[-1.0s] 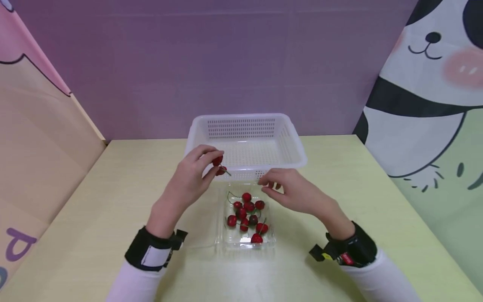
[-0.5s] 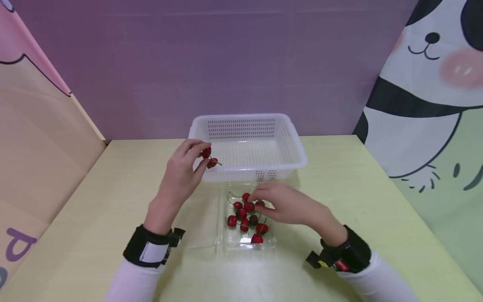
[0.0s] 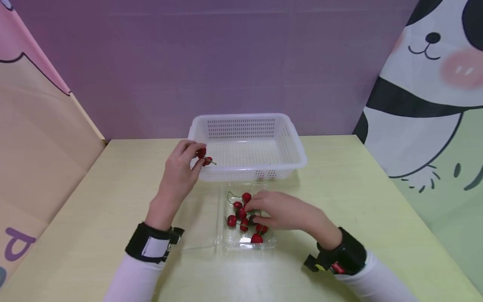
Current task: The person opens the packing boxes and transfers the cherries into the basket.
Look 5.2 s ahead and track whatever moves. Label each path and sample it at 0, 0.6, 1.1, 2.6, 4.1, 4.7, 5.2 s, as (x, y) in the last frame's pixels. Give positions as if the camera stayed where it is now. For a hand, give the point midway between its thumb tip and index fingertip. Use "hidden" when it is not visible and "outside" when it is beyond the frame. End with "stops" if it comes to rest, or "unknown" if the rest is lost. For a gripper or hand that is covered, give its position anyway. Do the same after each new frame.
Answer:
pair of red cherries: (205, 157) (205, 160) (221, 162) stops
pair of cherries, one red and one dark: (247, 217) (247, 217) (247, 217) (247, 218) (251, 208) (250, 199) (252, 184)
left hand: (206, 153) (205, 155) (205, 156) (210, 158) (219, 165) (224, 168) (225, 170)
right hand: (251, 218) (249, 225) (251, 226) (254, 225) (254, 210) (253, 201) (257, 185)

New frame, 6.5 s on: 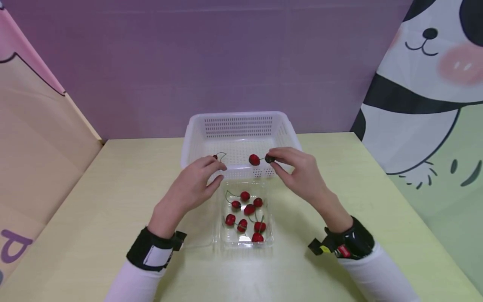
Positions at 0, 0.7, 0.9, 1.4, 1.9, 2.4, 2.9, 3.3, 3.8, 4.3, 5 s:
pair of cherries, one red and one dark: (262, 159) (272, 151) (275, 149) (282, 148) hidden hidden hidden hidden hidden hidden hidden
left hand: (226, 174) (230, 182) (232, 186) (235, 192) (237, 198) (241, 205) (242, 215) (242, 218) (247, 227) (245, 231) (244, 230)
right hand: (271, 160) (280, 152) (283, 150) (290, 148) (291, 148) (289, 150) (287, 154) stops

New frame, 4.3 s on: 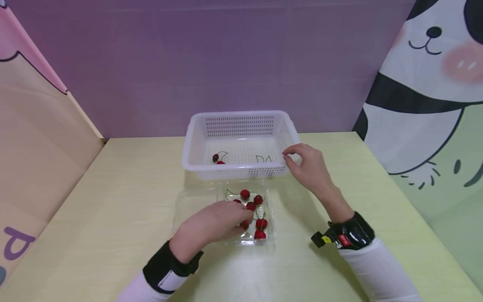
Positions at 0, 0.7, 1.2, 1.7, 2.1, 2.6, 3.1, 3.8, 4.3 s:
pair of red cherries: (242, 225) (244, 226) (243, 229) (244, 227) (244, 225) (241, 220) (235, 210) (228, 196) (225, 188)
left hand: (246, 230) (244, 230) (246, 225) (248, 222) (248, 218) (245, 213) (239, 203) (231, 190) (227, 182)
right hand: (287, 155) (285, 155) (285, 156) (285, 156) (285, 156) (283, 157) (280, 160) (269, 180) (263, 194)

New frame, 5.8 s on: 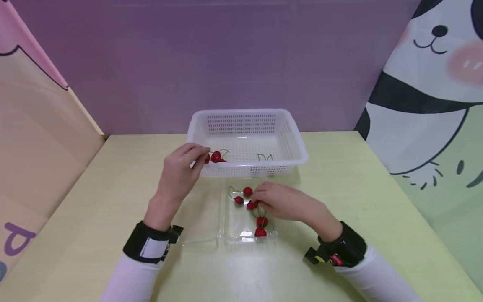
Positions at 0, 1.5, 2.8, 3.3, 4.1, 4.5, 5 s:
pair of red cherries: (261, 227) (261, 227) (256, 227) (256, 225) (254, 217) (249, 210) (247, 199)
right hand: (257, 205) (263, 217) (261, 221) (261, 219) (260, 211) (258, 205) (258, 195)

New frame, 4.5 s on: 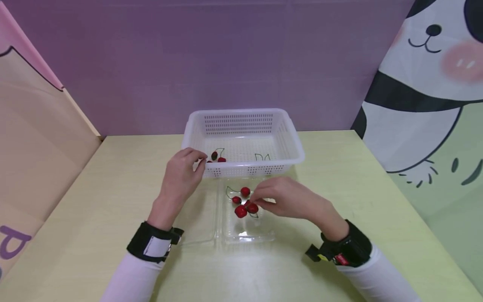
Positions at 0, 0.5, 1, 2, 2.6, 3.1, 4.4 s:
pair of red cherries: (247, 210) (244, 199) (247, 191) (252, 181) (260, 170) (270, 159) (287, 152)
left hand: (206, 160) (207, 160) (209, 162) (211, 163) (216, 164) (219, 167) (234, 179)
right hand: (255, 205) (256, 195) (257, 189) (262, 176) (270, 164) (281, 153) (297, 144)

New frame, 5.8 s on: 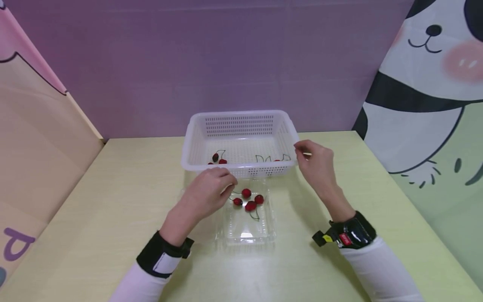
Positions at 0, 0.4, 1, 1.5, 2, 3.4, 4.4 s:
left hand: (236, 186) (236, 187) (239, 196) (241, 202) (241, 208) stops
right hand: (298, 148) (297, 149) (291, 152) (286, 156) (270, 171) (259, 194) (253, 203)

